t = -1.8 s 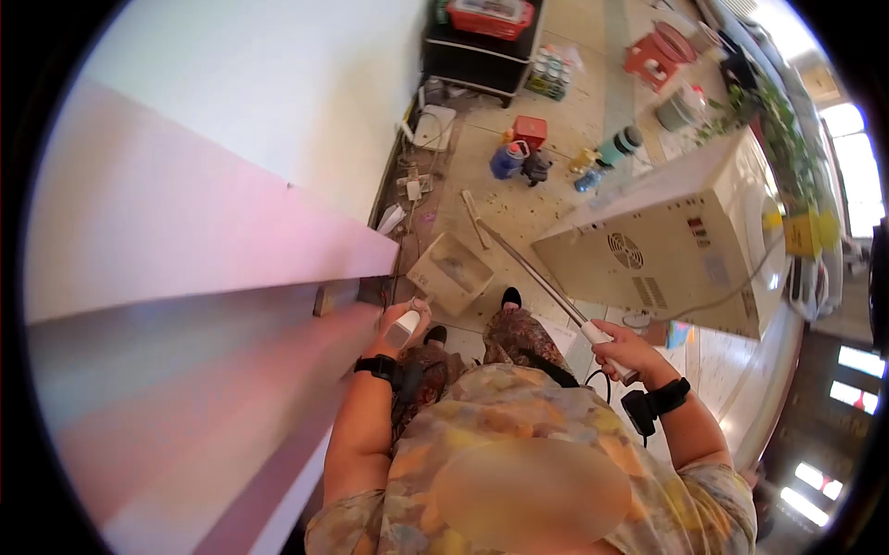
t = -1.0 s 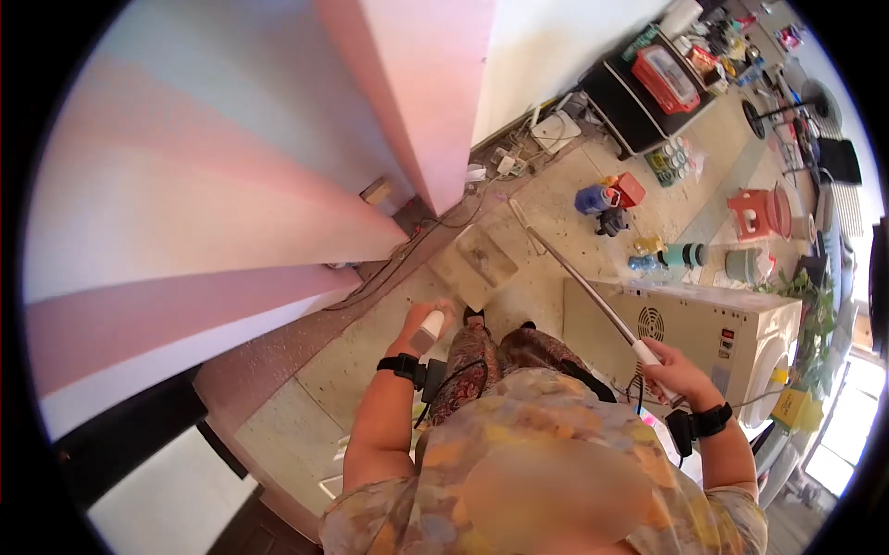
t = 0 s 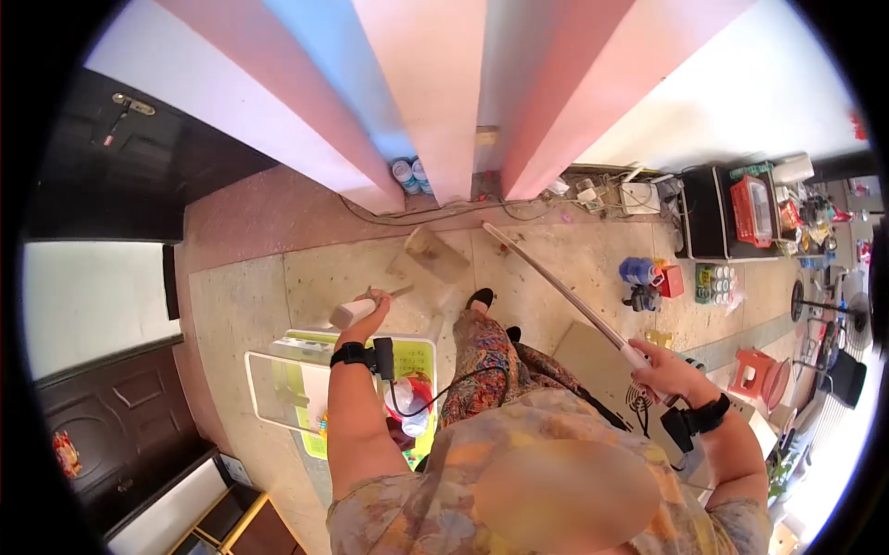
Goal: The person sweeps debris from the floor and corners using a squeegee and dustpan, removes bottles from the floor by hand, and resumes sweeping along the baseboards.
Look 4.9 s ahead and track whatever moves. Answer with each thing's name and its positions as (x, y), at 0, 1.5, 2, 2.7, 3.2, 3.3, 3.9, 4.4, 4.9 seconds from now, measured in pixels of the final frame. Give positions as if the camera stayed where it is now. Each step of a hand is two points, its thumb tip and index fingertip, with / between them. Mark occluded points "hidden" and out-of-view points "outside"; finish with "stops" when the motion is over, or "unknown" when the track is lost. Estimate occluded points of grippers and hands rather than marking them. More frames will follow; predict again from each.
long-handled floor squeegee: (569, 296) (423, 229) (449, 241) (475, 259) (489, 252) (511, 260) (540, 270) (575, 240) (572, 218)
beige long-handled dustpan: (428, 264) (346, 292) (348, 288) (354, 282) (365, 275) (370, 275) (392, 269) (441, 256) (450, 242)
left hand: (357, 300)/(356, 298) (322, 316)/(323, 318) (325, 319)/(322, 318) (322, 319)/(318, 316) (324, 320)/(321, 317) (321, 317)/(323, 317) (330, 313)/(329, 315) (353, 289)/(353, 291) (366, 273)/(366, 276)
right hand: (637, 377)/(632, 347) (476, 233)/(487, 239) (521, 247)/(513, 245) (553, 294)/(541, 273) (552, 271)/(546, 263) (578, 286)/(570, 277) (601, 311)/(592, 307) (632, 284)/(624, 282) (624, 234)/(632, 247)

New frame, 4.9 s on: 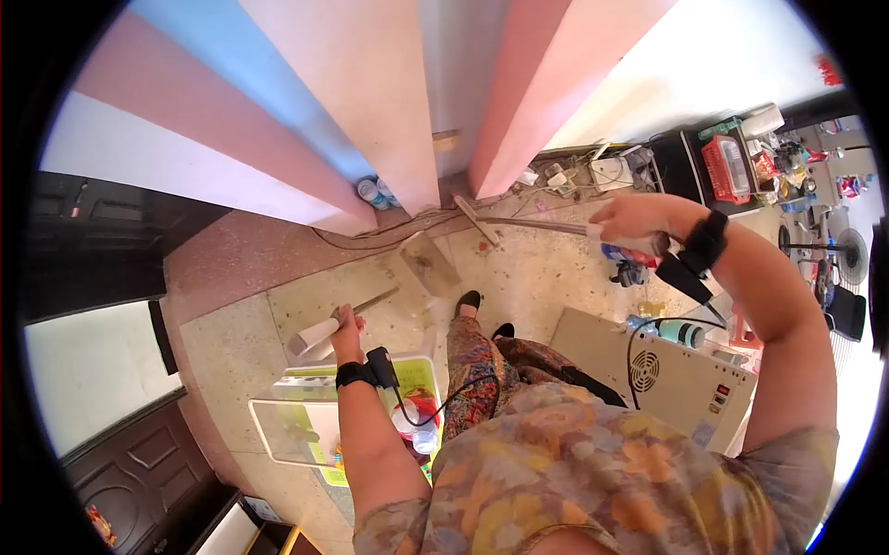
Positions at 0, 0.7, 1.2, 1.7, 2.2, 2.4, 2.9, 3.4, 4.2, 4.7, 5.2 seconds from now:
long-handled floor squeegee: (545, 225) (531, 219) (543, 200) (553, 212) (591, 236) (628, 261) (660, 305) (658, 295) (647, 302) (648, 320) (705, 315)
left hand: (348, 306)/(349, 308) (349, 308)/(347, 306) (347, 309)/(347, 308) (347, 308)/(348, 308) (392, 312)/(396, 320) (477, 275)/(473, 284) (584, 244)/(585, 255) (567, 216)/(566, 225) (572, 231)/(569, 239) (572, 243)/(568, 251) (676, 275)/(671, 290)
right hand: (601, 234)/(611, 244) (581, 232)/(590, 233) (599, 223)/(598, 224) (618, 239)/(610, 233) (667, 283)/(645, 264) (723, 326)/(698, 296) (799, 439)/(782, 403) (785, 448)/(777, 402) (768, 466)/(763, 426) (760, 477)/(755, 440) unknown

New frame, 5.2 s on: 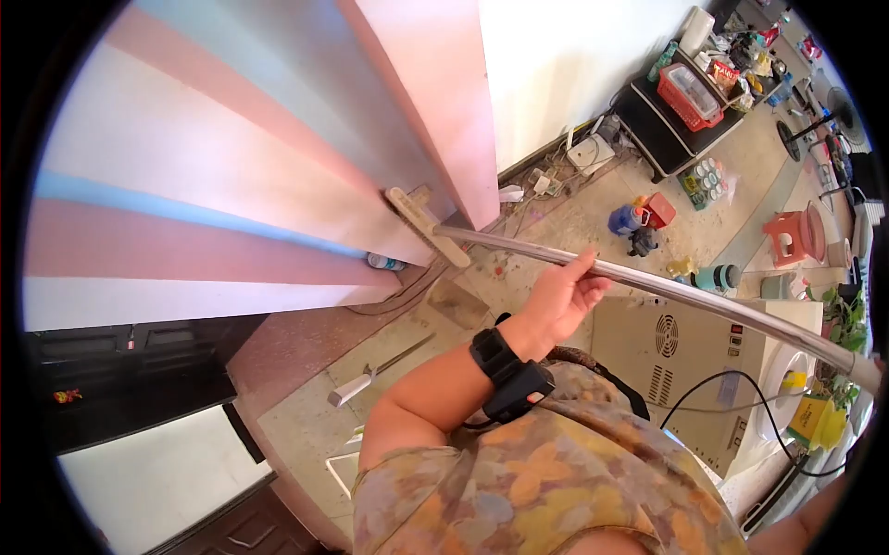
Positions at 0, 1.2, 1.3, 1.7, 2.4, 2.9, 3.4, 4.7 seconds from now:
long-handled floor squeegee: (625, 276) (526, 278) (537, 282) (654, 280) (605, 223) (567, 259) (528, 262) (498, 252)
left hand: (588, 250)/(590, 265) (509, 263)/(509, 268) (522, 270)/(520, 276) (604, 254)/(606, 265) (559, 206)/(560, 212) (561, 250)/(563, 259) (526, 253)/(524, 261) (499, 251)/(500, 258)

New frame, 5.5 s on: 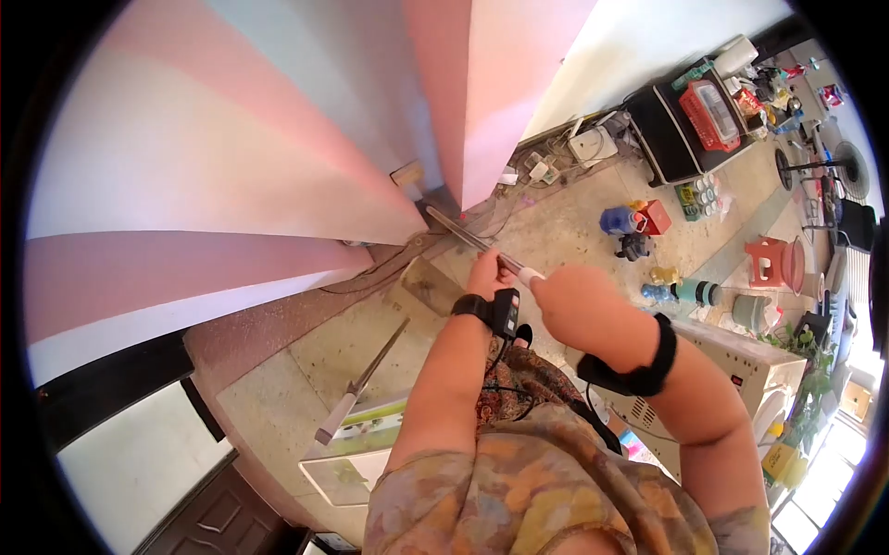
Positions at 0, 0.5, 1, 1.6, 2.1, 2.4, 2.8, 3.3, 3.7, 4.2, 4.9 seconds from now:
long-handled floor squeegee: (500, 257) (499, 258) (506, 260) (509, 260) (501, 263) (511, 262) (518, 271) (489, 253) (507, 276) (528, 282) (513, 270)
left hand: (502, 249)/(500, 260) (492, 243)/(495, 251) (510, 249)/(512, 260) (522, 251)/(521, 263) (509, 259)/(502, 269) (515, 254)/(509, 268) (529, 264)/(521, 278) (495, 246)/(484, 256) (511, 266)/(505, 280) (535, 277)/(528, 288) (520, 263)/(514, 273)
right hand: (550, 301)/(541, 292) (544, 323)/(540, 303) (566, 325)/(561, 313) (577, 328)/(583, 313) (543, 309)/(540, 299) (572, 322)/(563, 302) (577, 333)/(584, 326) (514, 315)/(514, 301) (563, 354)/(570, 356) (579, 352)/(582, 343) (561, 305)/(552, 295)

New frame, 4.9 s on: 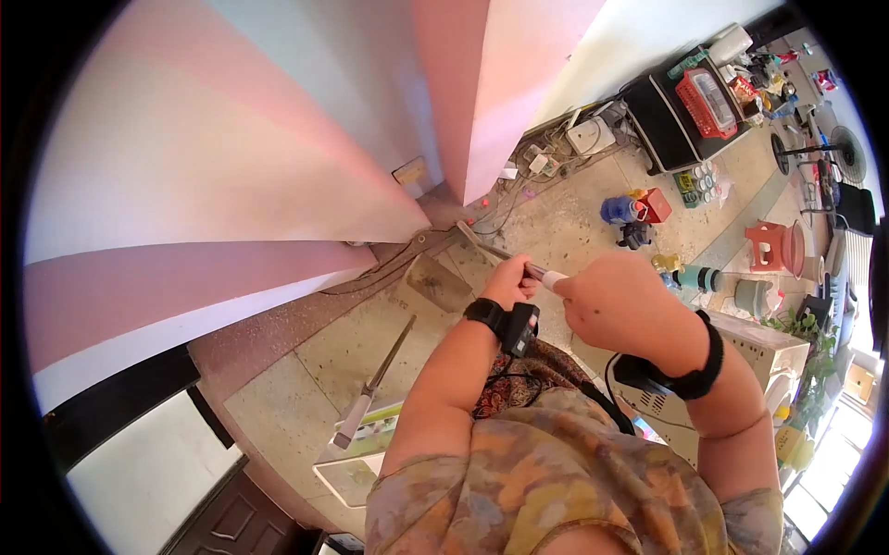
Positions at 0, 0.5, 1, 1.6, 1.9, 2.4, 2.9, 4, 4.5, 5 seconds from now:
long-handled floor squeegee: (525, 265) (521, 271) (524, 294) (546, 302) (522, 295) (538, 312) (559, 311) (554, 317) (560, 320) (562, 337)
left hand: (529, 257)/(524, 268) (526, 262)/(519, 273) (524, 285)/(520, 295) (547, 290)/(541, 300) (522, 282)/(518, 291) (547, 298)/(542, 307) (564, 298)/(558, 304) (552, 301)/(550, 310) (583, 300)/(584, 313) (401, 368)/(396, 373)
right hand: (579, 299)/(568, 289) (576, 312)/(566, 303) (608, 354)/(608, 346) (620, 363)/(619, 350) (588, 351)/(589, 344) (617, 378)/(604, 362) (621, 366)/(611, 354) (629, 360)/(619, 349) (675, 381)/(661, 361) (670, 368)/(660, 348)

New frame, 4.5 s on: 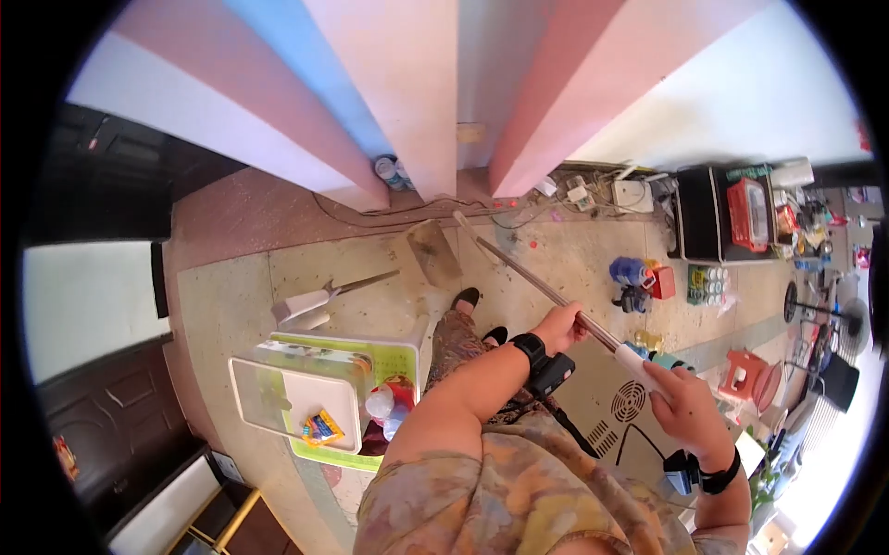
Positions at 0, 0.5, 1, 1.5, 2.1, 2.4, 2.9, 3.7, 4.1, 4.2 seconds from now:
long-handled floor squeegee: (558, 301) (567, 296) (621, 340) (652, 369) (648, 365) (633, 370) (635, 380) (595, 360) (525, 320) (498, 307)
beige long-handled dustpan: (425, 257) (425, 257) (439, 254) (512, 246) (543, 235) (545, 237) (552, 243) (556, 243) (560, 250) (560, 250)
left hand: (580, 304)/(577, 316) (370, 294)/(362, 299) (373, 271)/(373, 277) (511, 239)/(504, 246) (600, 245)/(586, 250) (623, 242)/(612, 244) (635, 254)/(620, 256) (607, 262)/(600, 248) (457, 274)/(452, 273) (468, 285)/(466, 287)
right hand: (659, 395)/(652, 367) (666, 367)/(661, 343) (683, 400)/(679, 390) (689, 439)/(683, 433) (661, 440)/(674, 426) (639, 431)/(655, 417) (657, 424)/(660, 415) (630, 412)/(628, 401) (602, 381)/(596, 372) (578, 361)/(572, 349)

